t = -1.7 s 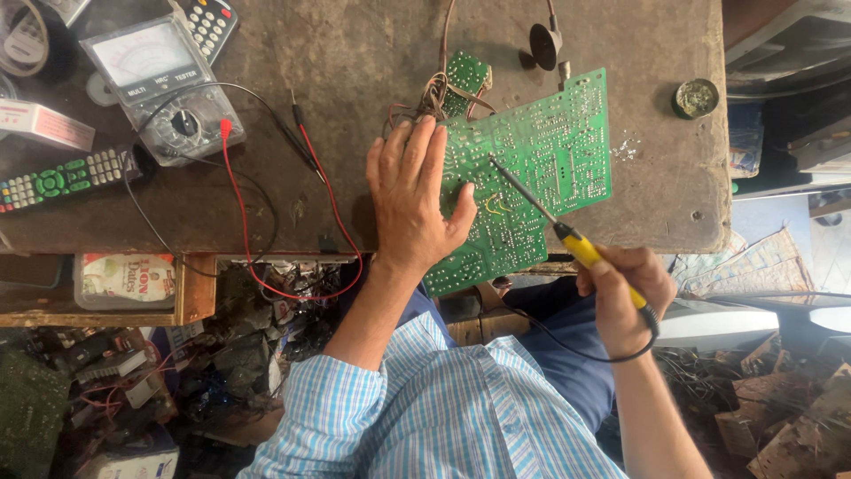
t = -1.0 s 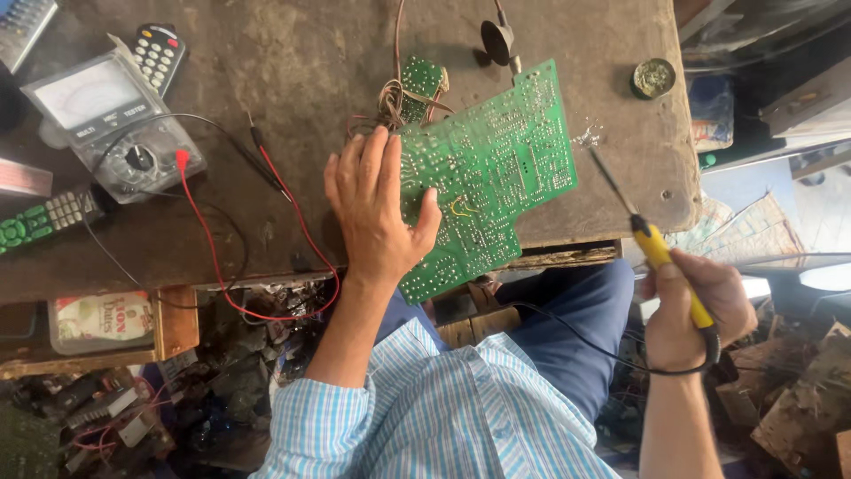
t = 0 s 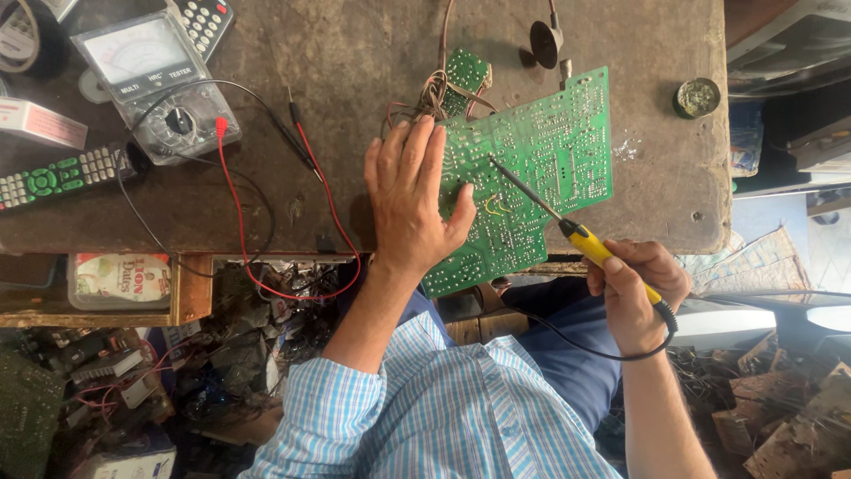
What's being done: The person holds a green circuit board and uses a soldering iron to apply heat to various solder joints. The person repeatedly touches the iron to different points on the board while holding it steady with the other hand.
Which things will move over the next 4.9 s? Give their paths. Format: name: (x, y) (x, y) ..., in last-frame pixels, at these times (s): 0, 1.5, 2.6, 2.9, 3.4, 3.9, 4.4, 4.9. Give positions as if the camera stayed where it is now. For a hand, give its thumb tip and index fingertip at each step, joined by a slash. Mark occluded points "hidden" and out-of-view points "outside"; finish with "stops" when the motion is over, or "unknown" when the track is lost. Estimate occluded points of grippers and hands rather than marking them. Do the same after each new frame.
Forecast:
yellow-handled soldering iron: (584, 239) (683, 257) (585, 235) (585, 236) (586, 235) (583, 232) (661, 265) (654, 259)
right hand: (613, 261)/(610, 254) (706, 278)/(705, 283) (617, 257)/(615, 249) (618, 255)/(614, 248) (614, 253)/(613, 249) (616, 244)/(614, 240) (676, 289)/(677, 284) (681, 284)/(682, 283)

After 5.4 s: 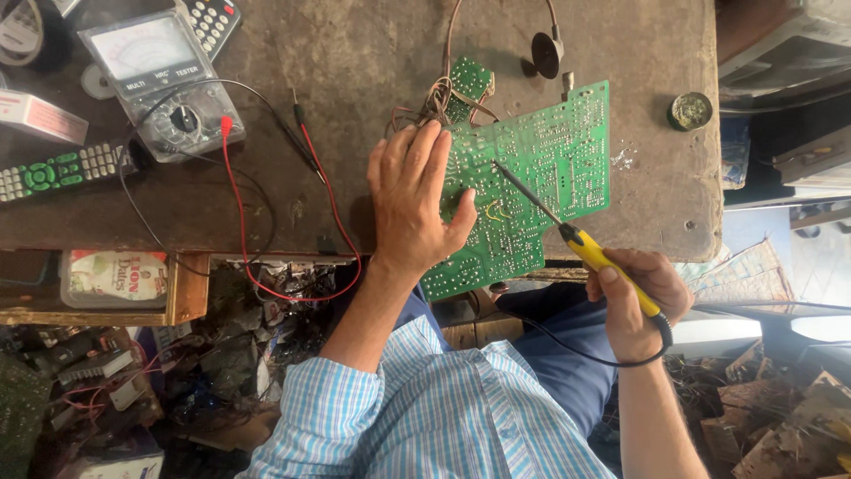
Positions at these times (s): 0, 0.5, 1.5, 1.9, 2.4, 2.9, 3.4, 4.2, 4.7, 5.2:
yellow-handled soldering iron: (581, 243) (584, 238) (583, 234) (578, 241) (578, 241) (577, 242) (578, 235) (595, 253) (724, 231) (721, 201)
right hand: (611, 266)/(611, 259) (615, 259)/(612, 252) (615, 248)/(612, 244) (603, 262)/(603, 255) (608, 260)/(606, 252) (608, 260)/(605, 252) (609, 247)/(602, 243) (629, 283)/(629, 276) (737, 250)/(734, 249) (734, 225)/(725, 224)

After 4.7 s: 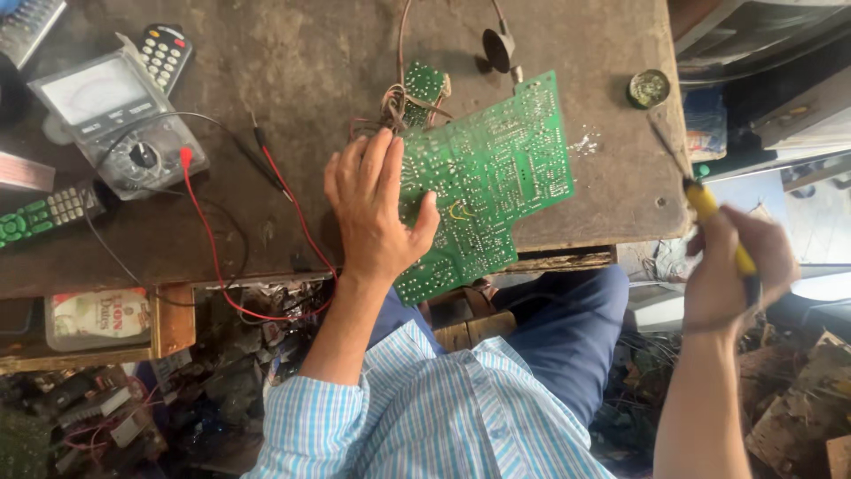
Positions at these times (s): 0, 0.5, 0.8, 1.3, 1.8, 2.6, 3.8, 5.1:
yellow-handled soldering iron: (701, 201) (692, 171) (565, 232) (550, 238) (559, 231) (559, 227) (700, 157) (562, 225)
right hand: (716, 218)/(712, 218) (708, 193)/(699, 193) (602, 251)/(599, 245) (575, 251)/(579, 247) (591, 243)/(585, 238) (590, 237)/(585, 232) (722, 159)/(717, 154) (595, 237)/(589, 235)

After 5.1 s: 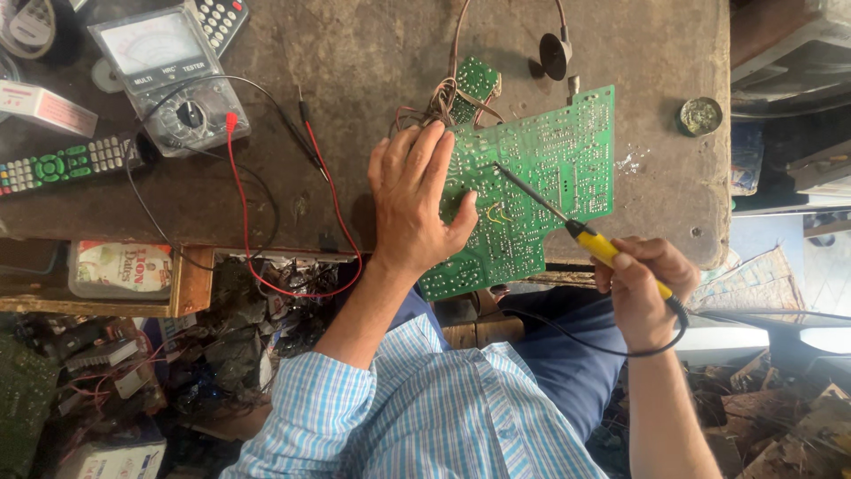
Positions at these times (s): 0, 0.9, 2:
yellow-handled soldering iron: (590, 241) (581, 242) (716, 275)
right hand: (622, 258)/(617, 255) (610, 260)/(608, 259) (730, 284)/(729, 290)

